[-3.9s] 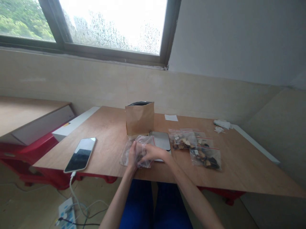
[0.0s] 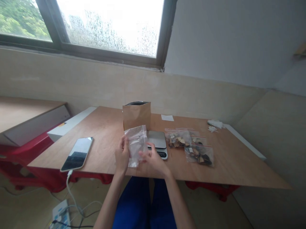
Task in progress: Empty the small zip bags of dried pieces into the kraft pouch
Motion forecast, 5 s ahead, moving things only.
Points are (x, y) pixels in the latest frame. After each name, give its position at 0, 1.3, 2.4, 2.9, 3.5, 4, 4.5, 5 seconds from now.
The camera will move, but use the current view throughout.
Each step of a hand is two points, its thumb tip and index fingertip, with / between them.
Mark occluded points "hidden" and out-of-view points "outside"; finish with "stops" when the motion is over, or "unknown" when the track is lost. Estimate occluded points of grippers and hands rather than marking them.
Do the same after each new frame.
small clear zip bag: (136, 145) (132, 152) (120, 151) stops
small clear zip bag: (180, 139) (188, 143) (181, 153) (154, 152) (156, 152) (161, 148) (147, 136) (140, 136)
smartphone with charging cable: (77, 154) (77, 154) (82, 163) stops
left hand: (127, 138)/(128, 135) (131, 146)/(132, 142) (97, 157)/(78, 154) (157, 158)/(158, 163) (157, 153)/(155, 161) (142, 148)/(148, 154) (135, 137)/(144, 136) (133, 134)/(138, 135)
right hand: (143, 149)/(145, 142) (186, 133)/(185, 134) (183, 148)/(185, 150) (155, 152)/(153, 155) (157, 153)/(153, 155) (176, 145)/(172, 148) (159, 138)/(156, 135) (137, 132)/(135, 130)

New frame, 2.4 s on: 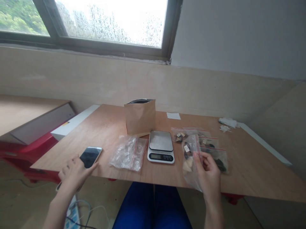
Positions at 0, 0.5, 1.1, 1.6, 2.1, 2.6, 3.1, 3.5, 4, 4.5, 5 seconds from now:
small clear zip bag: (192, 162) (159, 163) (161, 163) (167, 159) (150, 144) (143, 139) (140, 141) (139, 142) (141, 141) stops
handful of brown dried pieces: hidden hidden hidden hidden hidden hidden hidden (139, 140) (145, 137) (147, 133) (147, 89)
left hand: (98, 159)/(80, 156) (162, 167)/(164, 171) (162, 159)/(160, 169) (146, 152)/(152, 159) (137, 140)/(147, 137) (136, 135)/(141, 135) (136, 138)/(140, 138) (134, 138)/(138, 138) stops
right hand: (194, 153)/(194, 155) (161, 159)/(158, 161) (162, 160)/(158, 161) (185, 152)/(181, 154) (165, 144)/(161, 140) (140, 133)/(138, 131) (136, 144)/(136, 142) (135, 141)/(136, 140) (142, 135)/(142, 134) (142, 133)/(143, 131) (143, 87)/(143, 85)

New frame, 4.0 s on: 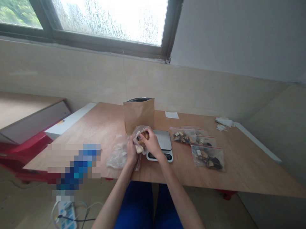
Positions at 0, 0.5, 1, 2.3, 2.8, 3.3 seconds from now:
handful of brown dried pieces: (144, 135) (147, 132) (147, 88) (141, 98) hidden hidden
right hand: (141, 134)/(142, 133) (142, 132)/(143, 130) (143, 85)/(143, 83) (136, 96)/(137, 98) (136, 98)/(138, 97) (148, 118)/(146, 117)

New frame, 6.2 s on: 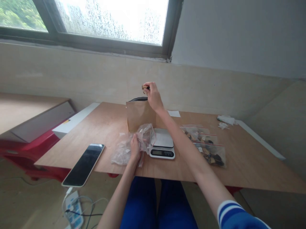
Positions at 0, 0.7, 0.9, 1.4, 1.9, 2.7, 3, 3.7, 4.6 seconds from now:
small clear zip bag: (145, 138) (145, 137) (148, 139) (159, 146) (159, 141) (130, 148) stops
small clear zip bag: (190, 134) (190, 134) (190, 134) (190, 134) (190, 134) (184, 133) (185, 133) (165, 151) (168, 163)
right hand: (145, 86)/(143, 87) (145, 98)/(141, 99) (151, 105)/(147, 104) (170, 136)/(164, 137) (161, 152)/(159, 146) (183, 139)/(183, 132) (186, 135)/(185, 133) (170, 146)/(171, 147) (162, 156)/(162, 166)

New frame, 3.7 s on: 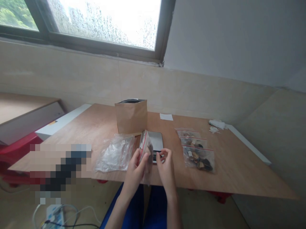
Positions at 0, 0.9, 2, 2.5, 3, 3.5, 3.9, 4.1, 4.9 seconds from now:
small clear zip bag: (146, 156) (148, 169) (145, 161) (147, 160) (146, 161) (143, 159) (137, 162) (138, 162) (121, 145)
handful of brown dried pieces: hidden hidden hidden hidden hidden (144, 164) (149, 153) (150, 150) (149, 103)
handful of brown dried pieces: hidden hidden hidden hidden hidden hidden hidden (139, 164) (123, 147)
left hand: (148, 154)/(145, 160) (150, 159)/(146, 169) (132, 152)/(141, 149) (138, 155)/(141, 148) (134, 154)/(139, 149) (133, 154)/(137, 149) unknown
right hand: (158, 150)/(160, 151) (148, 161)/(147, 171) (163, 154)/(163, 152) (145, 158)/(147, 144) (139, 160)/(143, 150) (137, 163)/(139, 151) (145, 153)/(146, 146) (153, 151)/(151, 146) (146, 102)/(147, 99)

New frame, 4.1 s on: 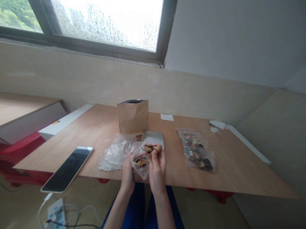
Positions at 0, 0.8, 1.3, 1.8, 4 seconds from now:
small clear zip bag: (141, 160) (125, 144) (125, 145) (125, 145) (129, 150)
handful of brown dried pieces: (153, 149) (151, 103) (136, 97) (131, 103) hidden
handful of brown dried pieces: (141, 163) (125, 146) (125, 147) (125, 146) (127, 150)
left hand: (132, 151)/(138, 148) (124, 144)/(127, 141) (125, 144)/(127, 139) (125, 143)/(128, 141) (126, 145)/(128, 139)
right hand: (155, 150)/(153, 145) (148, 102)/(149, 99) (134, 99)/(132, 95) (129, 105)/(129, 101) (129, 162)/(125, 153)

